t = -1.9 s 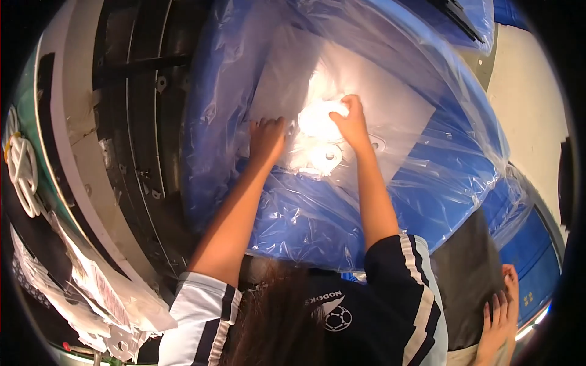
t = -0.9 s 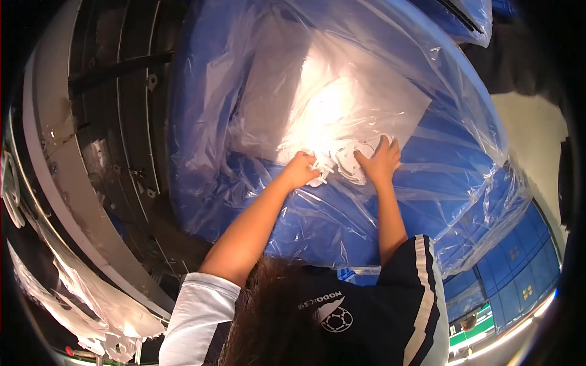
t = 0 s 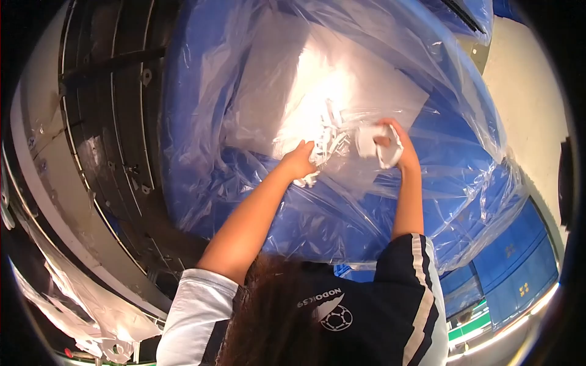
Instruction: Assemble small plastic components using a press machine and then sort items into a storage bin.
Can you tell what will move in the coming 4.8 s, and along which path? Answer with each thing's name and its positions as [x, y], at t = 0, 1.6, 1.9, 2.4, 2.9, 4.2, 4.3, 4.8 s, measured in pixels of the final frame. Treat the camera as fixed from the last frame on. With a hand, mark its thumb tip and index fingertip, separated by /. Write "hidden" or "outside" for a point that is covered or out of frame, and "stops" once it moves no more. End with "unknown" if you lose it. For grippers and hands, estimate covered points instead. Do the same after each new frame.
small bunch of white plastic housings: [313, 161] [306, 160] [315, 171] [315, 175] [369, 155] [134, 310] [137, 301] [135, 300]
bunch of white plastic housings: [379, 145] [359, 141] [344, 148] [342, 149] [402, 104] [60, 311] [64, 315] [69, 302]
left hand: [312, 168]/[312, 143] [309, 153]/[307, 145] [317, 169]/[317, 156] [317, 172]/[319, 162] [364, 171]/[366, 141] [171, 304]/[148, 328] [183, 298]/[154, 319] [174, 298]/[149, 313]
right hand: [373, 138]/[374, 123] [359, 138]/[359, 125] [357, 153]/[354, 130] [348, 150]/[344, 136] [413, 121]/[401, 106] unknown

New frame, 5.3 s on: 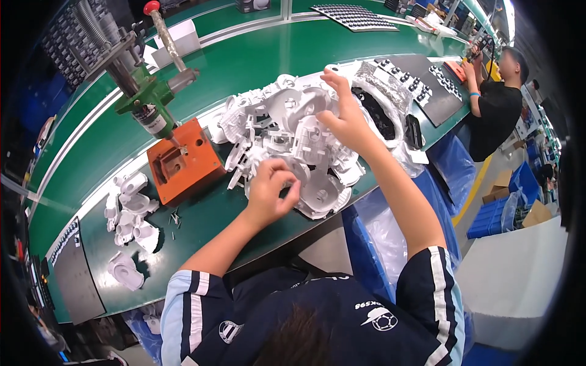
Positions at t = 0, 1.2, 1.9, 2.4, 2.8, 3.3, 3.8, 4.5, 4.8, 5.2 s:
blue lined bin with white sheet at the bottom: [396, 233] [396, 233] [384, 229] [382, 227] [384, 219] [381, 242] [384, 232] [390, 229] [385, 232] [385, 232]
left hand: [296, 185]/[292, 177] [298, 245]/[305, 232] [321, 262]/[326, 255] [307, 267]/[310, 260] [301, 266]/[306, 259] [312, 264]/[315, 258] [348, 264]/[353, 259] [321, 267]/[322, 260] [260, 269]/[266, 261] [140, 265]/[116, 262]
right hand: [320, 114]/[324, 77] [395, 231]/[416, 224] [417, 278]/[425, 281] [407, 265]/[413, 269] [411, 255]/[420, 257] [411, 295]/[420, 297] [406, 285]/[414, 289] [411, 266]/[422, 268] [413, 248]/[416, 252] [175, 236]/[151, 200]

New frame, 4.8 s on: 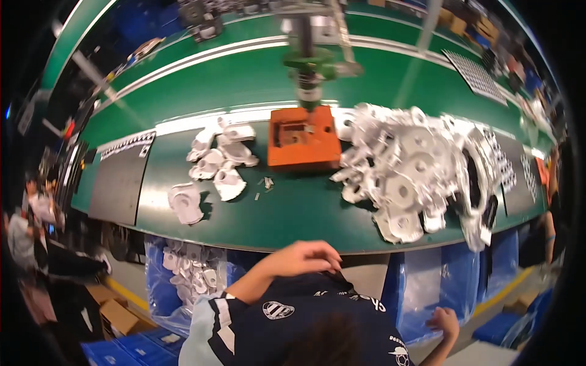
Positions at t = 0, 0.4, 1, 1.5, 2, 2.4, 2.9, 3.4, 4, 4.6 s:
single white plastic housing: [186, 202] [186, 202] [184, 194] [175, 194] stops
small cluster of white plastic parts: [223, 156] [223, 156] [214, 168] [209, 167] [209, 167] [209, 167] [209, 167] [209, 167] hidden hidden
left hand: [323, 263]/[332, 259] [206, 204]/[182, 190] [242, 199]/[210, 174] [219, 277]/[196, 286] [246, 311]/[229, 319] [247, 312]/[231, 318] [247, 312]/[231, 313] [213, 308]/[213, 306] [218, 283]/[212, 290] [233, 287]/[222, 291]
right hand: [435, 313]/[434, 318] [267, 197]/[258, 154] [193, 166]/[195, 151] [167, 187]/[161, 170] [181, 274]/[171, 266] [222, 269]/[215, 258] [218, 262]/[226, 255] [214, 250]/[205, 232] [208, 224]/[201, 209] [219, 211]/[218, 199]

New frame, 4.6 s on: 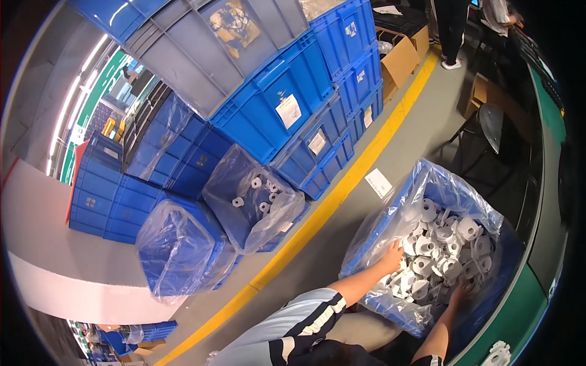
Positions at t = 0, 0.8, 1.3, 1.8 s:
left hand: [399, 263]/[402, 247] [399, 260]/[389, 239] stops
right hand: [466, 281]/[474, 285] [474, 281]/[476, 283] [468, 282]/[470, 287] [466, 290]/[460, 292]

